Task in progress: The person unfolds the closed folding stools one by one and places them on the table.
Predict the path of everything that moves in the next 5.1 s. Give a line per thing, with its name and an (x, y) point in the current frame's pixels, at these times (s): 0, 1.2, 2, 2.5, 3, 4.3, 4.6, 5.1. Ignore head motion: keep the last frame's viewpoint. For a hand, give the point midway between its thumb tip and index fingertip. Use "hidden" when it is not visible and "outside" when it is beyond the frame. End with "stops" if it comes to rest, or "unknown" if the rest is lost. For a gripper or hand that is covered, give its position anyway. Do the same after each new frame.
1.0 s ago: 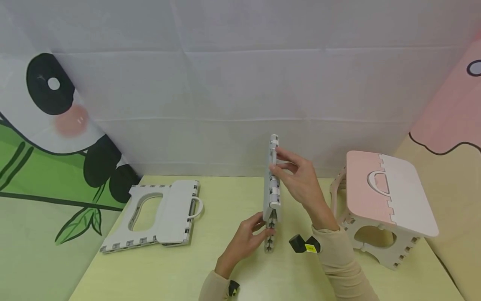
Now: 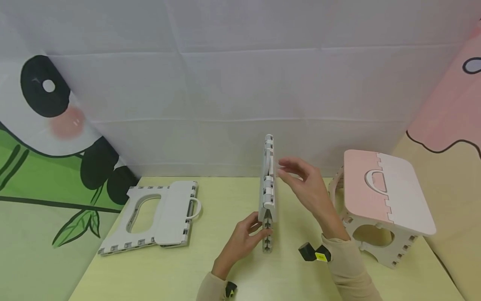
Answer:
right hand: (272, 167) (276, 185) (275, 199) (273, 211) (268, 219) (263, 225) stops

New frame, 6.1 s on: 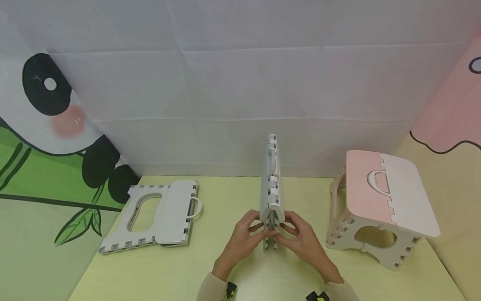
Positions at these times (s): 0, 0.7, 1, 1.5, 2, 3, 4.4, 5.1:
grey and white folding stool: (272, 192) (275, 193) (276, 192) (277, 193) (280, 192) (283, 193) stops
left hand: (265, 223) (265, 224) (264, 223) (264, 222) (264, 221) (262, 221) (256, 219) (255, 218)
right hand: (268, 224) (274, 224) (277, 224) (281, 223) (286, 221) (292, 220) (298, 220) (298, 220)

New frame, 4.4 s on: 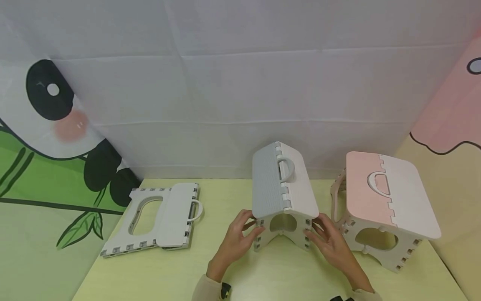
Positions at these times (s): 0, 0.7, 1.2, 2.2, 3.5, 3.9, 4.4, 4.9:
left hand: (256, 221) (256, 220) (255, 219) (248, 208) (264, 206) stops
right hand: (299, 222) (299, 222) (297, 219) (302, 208) (291, 207) stops

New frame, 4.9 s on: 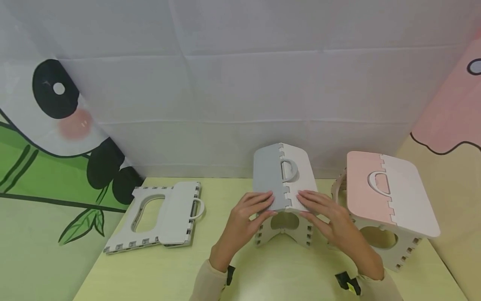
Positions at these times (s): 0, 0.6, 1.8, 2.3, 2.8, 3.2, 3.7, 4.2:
left hand: (266, 206) (268, 206) (264, 206) (256, 205) (246, 206) (238, 208) (231, 211) (223, 215)
right hand: (292, 206) (295, 206) (289, 206) (282, 207) (270, 207) (262, 207) (253, 210) (240, 215)

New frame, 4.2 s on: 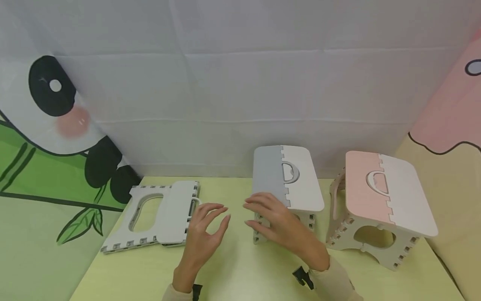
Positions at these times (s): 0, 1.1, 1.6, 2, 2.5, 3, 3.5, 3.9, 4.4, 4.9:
left hand: (222, 214) (207, 216) (199, 217) (195, 217) (190, 218) (184, 220) (176, 222) (170, 223) (162, 225) (156, 227)
right hand: (239, 215) (216, 229) (214, 228) (212, 227) (209, 224) (205, 223) (203, 220) (203, 217) stops

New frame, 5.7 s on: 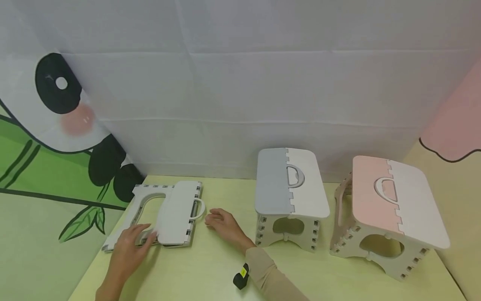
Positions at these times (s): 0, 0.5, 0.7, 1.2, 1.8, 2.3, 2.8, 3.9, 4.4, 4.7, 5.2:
left hand: (147, 230) (144, 234) (143, 235) (146, 236) (146, 237) (147, 236) (147, 236) (149, 238) (149, 238) stops

